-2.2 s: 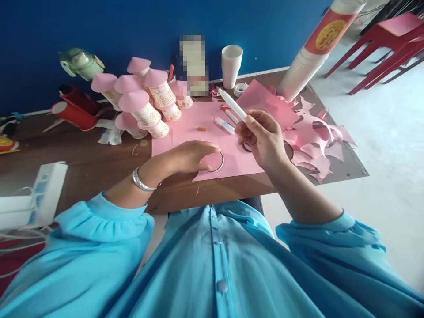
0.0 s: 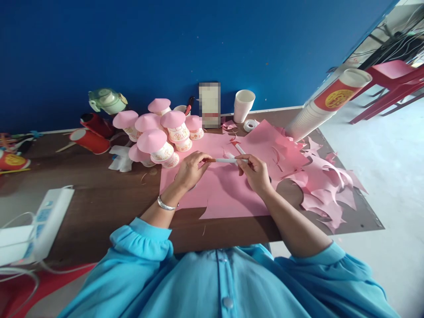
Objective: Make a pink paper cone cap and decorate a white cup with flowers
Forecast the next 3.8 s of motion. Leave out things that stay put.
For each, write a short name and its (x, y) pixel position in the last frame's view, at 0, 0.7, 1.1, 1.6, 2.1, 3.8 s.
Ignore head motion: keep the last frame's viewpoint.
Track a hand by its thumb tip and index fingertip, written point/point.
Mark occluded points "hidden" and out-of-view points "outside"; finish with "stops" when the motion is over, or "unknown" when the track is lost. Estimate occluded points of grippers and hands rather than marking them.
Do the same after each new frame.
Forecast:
red and white tape ring: hidden hidden (178, 186) (150, 192) (144, 189) (144, 189)
small clear glue bottle: (229, 155) (229, 155) (236, 155) (244, 152) stops
left hand: (212, 162)/(213, 160) (209, 171)/(212, 160) (184, 188)/(187, 178) (161, 188)/(161, 178) (203, 217)/(203, 206) (219, 190)/(214, 194)
right hand: (237, 159)/(235, 161) (230, 167)/(227, 168) (236, 166)/(230, 164) (251, 158)/(247, 154) (249, 199)/(249, 196) (266, 182)/(264, 181)

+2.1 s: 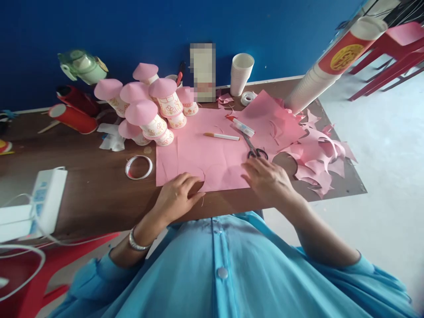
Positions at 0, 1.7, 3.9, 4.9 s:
black-handled scissors: (254, 150) (256, 150) (264, 180) (254, 170)
pink paper sheet with round cutout: (213, 159) (217, 156) (222, 143) (225, 145)
left hand: (201, 190)/(200, 180) (216, 164)/(211, 169) (230, 156)/(222, 165) (237, 162)/(229, 180)
right hand: (245, 171)/(244, 169) (262, 155)/(259, 155) (264, 192)/(252, 187) (247, 181)/(237, 179)

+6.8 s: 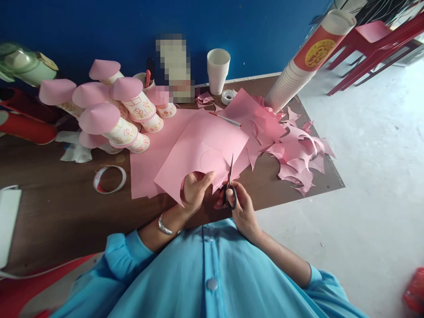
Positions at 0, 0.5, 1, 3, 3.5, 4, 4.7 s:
left hand: (216, 170)/(210, 190) (215, 170)/(209, 190) (213, 169)/(197, 187) (205, 170)/(198, 180) (203, 170)/(196, 180) (199, 166)/(194, 171) (196, 166)/(185, 173)
right hand: (228, 187)/(223, 188) (228, 188)/(223, 187) (227, 189)/(224, 189) (225, 193)/(223, 195) (224, 194)/(222, 196) (223, 194)/(221, 195) (220, 190)/(220, 190)

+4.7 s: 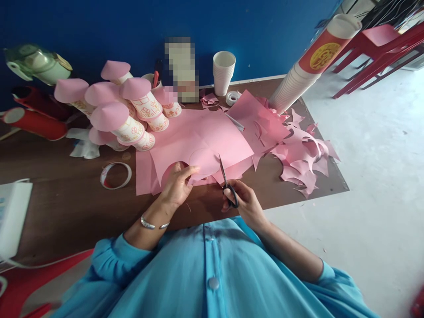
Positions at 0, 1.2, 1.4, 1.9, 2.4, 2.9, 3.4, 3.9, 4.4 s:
black-handled scissors: (226, 184) (225, 186) (226, 187) (227, 189) (224, 193) stops
pink paper sheet with round cutout: (204, 146) (202, 148) (202, 148) (202, 151) (201, 155) stops
left hand: (201, 165)/(189, 171) (196, 168)/(183, 171) (196, 169)/(184, 173) (172, 173)/(187, 171) (206, 176)/(203, 195) (206, 179)/(202, 198) (206, 180)/(201, 199) stops
right hand: (223, 189)/(223, 189) (223, 191)/(221, 191) (223, 192)/(222, 192) (224, 196)/(224, 196) (222, 202)/(223, 201) (219, 200)/(222, 198) (221, 201)/(221, 199) (221, 201)/(223, 202) (223, 201)/(222, 202)

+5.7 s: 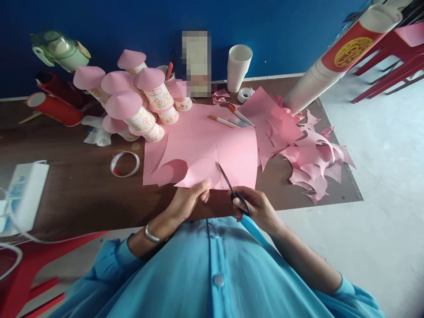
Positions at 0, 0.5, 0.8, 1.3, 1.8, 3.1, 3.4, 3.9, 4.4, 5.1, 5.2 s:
black-handled scissors: (233, 191) (232, 191) (231, 192) (228, 189) (225, 188) (229, 176) (242, 168) (222, 166) (221, 169) (216, 159) (216, 159)
pink paper sheet with round cutout: (211, 152) (210, 152) (209, 152) (209, 151) (208, 150) (210, 147) (248, 125) (216, 135) (215, 138) stops
left hand: (211, 180)/(201, 199) (210, 179)/(198, 197) (207, 181)/(195, 196) (203, 181)/(191, 196) (201, 180)/(187, 194) (201, 159)/(192, 175) (210, 133)/(198, 141) (197, 141)/(190, 143) (195, 146)/(190, 144) (198, 151)/(190, 151) (198, 150)/(190, 150)
right hand: (231, 198)/(231, 199) (231, 197)/(228, 198) (230, 197)/(227, 198) (223, 194)/(226, 196) (222, 193)/(224, 197) (227, 181)/(228, 184) (236, 176)/(235, 173) (218, 170)/(218, 171) (219, 172)/(216, 175) (212, 162)/(214, 168) (213, 162)/(214, 168)

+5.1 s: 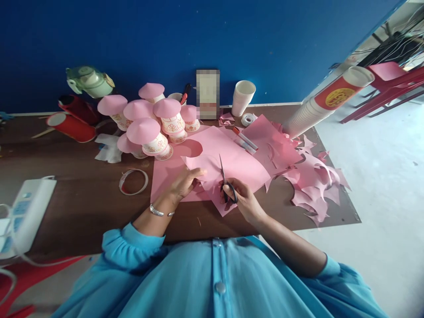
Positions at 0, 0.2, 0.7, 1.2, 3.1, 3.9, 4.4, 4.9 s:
black-handled scissors: (225, 181) (225, 181) (226, 180) (227, 181) (230, 183) (232, 183) stops
left hand: (208, 172)/(200, 172) (208, 172)/(201, 171) (210, 173)/(206, 173) (212, 173)/(213, 173) unknown
right hand: (223, 185)/(222, 189) (223, 184)/(222, 188) (225, 185)/(224, 187) (226, 186)/(224, 187) (230, 187)/(227, 191) (232, 187)/(228, 192) stops

